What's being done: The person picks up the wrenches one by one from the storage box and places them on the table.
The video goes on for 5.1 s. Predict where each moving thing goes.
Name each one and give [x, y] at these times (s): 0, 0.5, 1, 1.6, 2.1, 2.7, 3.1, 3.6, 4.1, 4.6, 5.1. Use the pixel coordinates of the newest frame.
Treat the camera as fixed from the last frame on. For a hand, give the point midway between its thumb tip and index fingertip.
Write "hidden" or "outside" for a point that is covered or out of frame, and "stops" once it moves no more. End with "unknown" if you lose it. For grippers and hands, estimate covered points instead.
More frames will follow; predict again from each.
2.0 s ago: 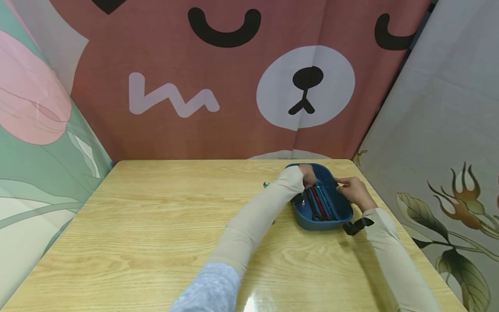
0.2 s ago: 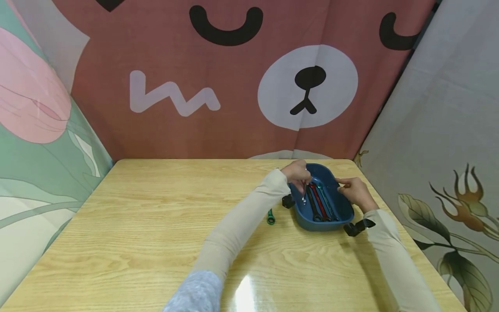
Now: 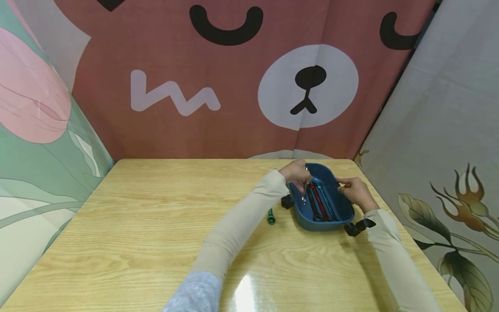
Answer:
silver wrench: [304, 185] [303, 185] [300, 185] [299, 186] [296, 186] [292, 184] [291, 183] [287, 183] [283, 182] [279, 183] [277, 184]
left hand: [311, 182] [309, 182] [305, 181] [304, 182] [297, 179] [293, 177] [293, 177] [291, 178] [287, 176] [284, 175] [281, 176]

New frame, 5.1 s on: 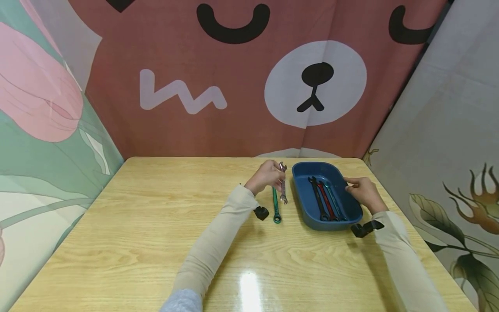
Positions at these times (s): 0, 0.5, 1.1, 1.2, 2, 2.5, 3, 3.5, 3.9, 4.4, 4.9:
silver wrench: [283, 183] [279, 185] [274, 186] [274, 186] [269, 190] [266, 194] [267, 199] stops
left hand: [287, 175] [282, 175] [278, 178] [277, 178] [272, 182] [269, 187] [270, 192] [270, 197] [269, 198] [267, 196] [266, 193]

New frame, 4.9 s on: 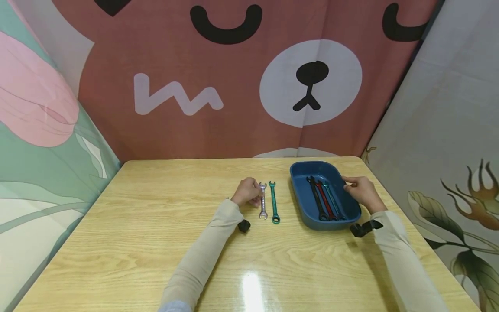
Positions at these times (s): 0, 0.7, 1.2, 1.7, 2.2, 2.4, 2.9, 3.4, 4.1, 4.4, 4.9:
left hand: [263, 194] [265, 188] [268, 185] [272, 182] [275, 178] [277, 178] [279, 176] [282, 174] [286, 168] [289, 167] [296, 167]

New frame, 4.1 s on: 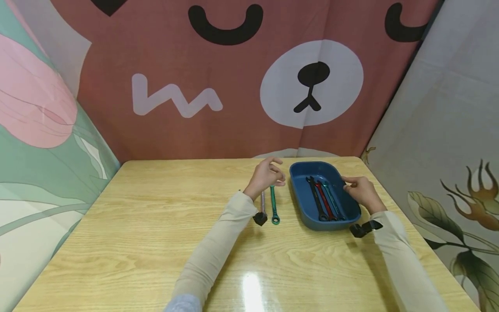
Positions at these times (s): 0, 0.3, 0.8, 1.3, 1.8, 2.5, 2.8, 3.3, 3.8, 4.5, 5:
left hand: [286, 169] [289, 167] [297, 167] [303, 168] [309, 171] [313, 176] [315, 177] [316, 179] [317, 181] [319, 183] [319, 185]

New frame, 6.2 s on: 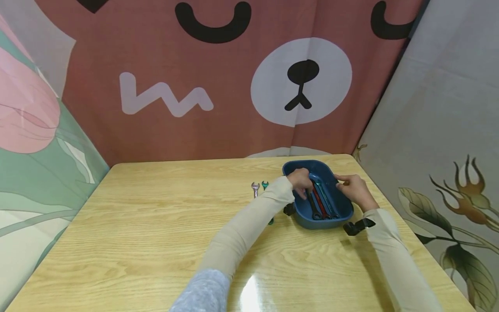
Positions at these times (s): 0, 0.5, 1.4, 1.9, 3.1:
left hand: [314, 188] [315, 181] [317, 174] [315, 176] [311, 178]

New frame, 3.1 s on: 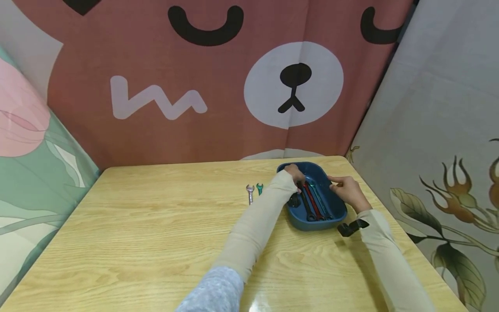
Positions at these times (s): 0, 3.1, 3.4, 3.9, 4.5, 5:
black wrench: [305, 200] [302, 199] [302, 197] [302, 193] [301, 191] [301, 188]

